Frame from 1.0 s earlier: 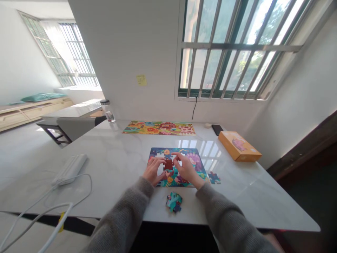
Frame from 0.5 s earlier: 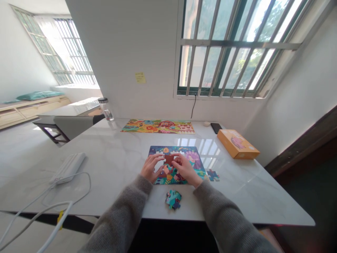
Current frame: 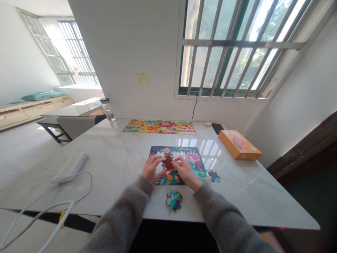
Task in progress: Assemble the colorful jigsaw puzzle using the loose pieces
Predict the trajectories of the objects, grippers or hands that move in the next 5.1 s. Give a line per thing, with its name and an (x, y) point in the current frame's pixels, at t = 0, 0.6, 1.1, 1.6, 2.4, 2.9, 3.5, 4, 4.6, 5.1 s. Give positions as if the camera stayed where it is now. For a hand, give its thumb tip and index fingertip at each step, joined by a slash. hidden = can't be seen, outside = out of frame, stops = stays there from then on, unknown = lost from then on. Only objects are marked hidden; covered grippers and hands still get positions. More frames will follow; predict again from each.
reddish-brown puzzle piece: (168, 162) (170, 163) (168, 166) (167, 164) (172, 169) (173, 168) (171, 169) (167, 165) (163, 167) (158, 169)
left hand: (165, 167)/(165, 160) (166, 170)/(167, 163) (164, 170)/(167, 162) (164, 169)/(165, 160) (165, 171)/(169, 167) (165, 172)/(170, 165) (166, 174)/(170, 168) (162, 170)/(163, 166) (145, 170)/(151, 171) (147, 171)/(153, 171)
right hand: (171, 161)/(173, 163) (172, 160)/(174, 163) (171, 162)/(172, 159) (170, 163)/(170, 161) (175, 162)/(172, 155) (173, 164)/(172, 153) (171, 166)/(170, 155) (172, 169)/(168, 161) (167, 171)/(163, 167) (162, 173)/(158, 171)

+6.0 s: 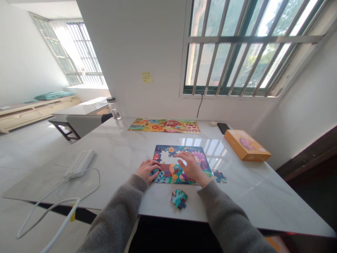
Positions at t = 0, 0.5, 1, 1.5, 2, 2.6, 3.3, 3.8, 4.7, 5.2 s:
brown patterned puzzle piece: hidden hidden (196, 167) (188, 171) (179, 169) (174, 169) (175, 167) (165, 161) stops
left hand: (157, 172)/(160, 171) (157, 170)/(160, 170) (157, 170)/(160, 170) (157, 170)/(159, 170) (169, 174)/(173, 162) (170, 175)/(170, 164) (154, 164)/(158, 161) (155, 166)/(159, 163) (156, 167)/(162, 163) (158, 168)/(163, 164)
right hand: (179, 160)/(173, 158) (198, 173)/(194, 169) (197, 181)/(196, 172) (190, 168)/(189, 168) (180, 164)/(181, 160) (178, 171)/(176, 167) (177, 169)/(175, 166) (168, 163)/(164, 161) (168, 163)/(162, 163) (185, 159)/(179, 159)

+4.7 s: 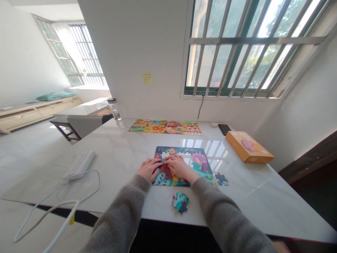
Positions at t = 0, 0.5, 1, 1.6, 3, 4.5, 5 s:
turquoise puzzle piece: (180, 201) (180, 201) (180, 201) (180, 200) (176, 166) stops
left hand: (157, 169)/(163, 164) (158, 170)/(164, 166) (164, 177)/(169, 174) (173, 206)/(179, 201) (172, 171)/(173, 167) (173, 170)/(173, 164) (173, 171)/(174, 167)
right hand: (168, 165)/(163, 165) (186, 161)/(180, 161) (183, 166)/(179, 166) (183, 167)/(179, 166) (183, 161)/(178, 158) (185, 162)/(182, 157) (181, 171)/(178, 161)

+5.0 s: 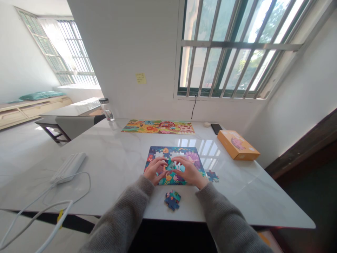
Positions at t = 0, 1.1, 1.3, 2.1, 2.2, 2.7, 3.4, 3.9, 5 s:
turquoise puzzle piece: (170, 166) (172, 168) (174, 165) (183, 161) (184, 162) (185, 164) stops
navy and teal puzzle piece: (173, 200) (173, 200) (173, 200) (173, 200) (173, 200) (173, 200) (173, 200) (174, 197) (175, 162)
left hand: (166, 170)/(167, 166) (168, 172)/(170, 169) (171, 169)/(173, 164) (179, 163)/(181, 159) (180, 164)/(182, 161) (180, 165)/(183, 163) (178, 165)/(181, 165) (170, 201)/(178, 193) (169, 167)/(172, 161)
right hand: (174, 170)/(170, 160) (194, 158)/(189, 158) (192, 161)/(188, 161) (192, 162)/(188, 161) (192, 162)/(188, 161) (192, 162)/(187, 161) (191, 166)/(186, 163) stops

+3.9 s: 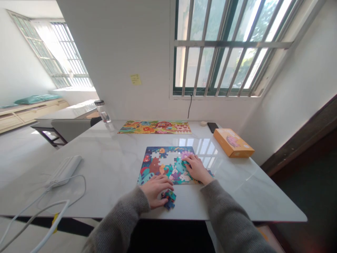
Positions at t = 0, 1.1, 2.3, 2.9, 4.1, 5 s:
navy and teal puzzle piece: (169, 197) (170, 162) stops
left hand: (165, 201)/(173, 193) (165, 167)/(168, 161) (167, 167)/(167, 163) (167, 168)/(167, 159) (166, 167)/(168, 162) (167, 168)/(167, 165)
right hand: (187, 164)/(182, 161) (187, 164)/(182, 161) (171, 162)/(170, 154) (170, 161)/(173, 160) (174, 160)/(172, 158) (186, 159)/(181, 155)

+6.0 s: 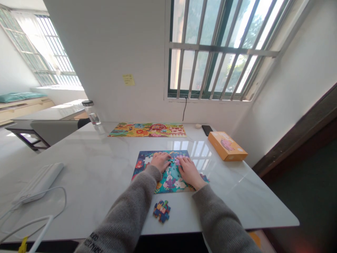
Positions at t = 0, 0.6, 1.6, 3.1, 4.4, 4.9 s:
dark blue puzzle piece: (203, 180) (203, 180) (204, 179) (165, 164) stops
left hand: (169, 162)/(171, 159) (169, 162)/(172, 160) (170, 167)/(172, 161) (161, 172)/(166, 160) (161, 170)/(162, 161) (161, 170)/(163, 162)
right hand: (180, 166)/(177, 158) (176, 166)/(175, 160) (205, 182)/(202, 176) (168, 162)/(167, 157) (175, 165)/(170, 165) (175, 168)/(170, 166)

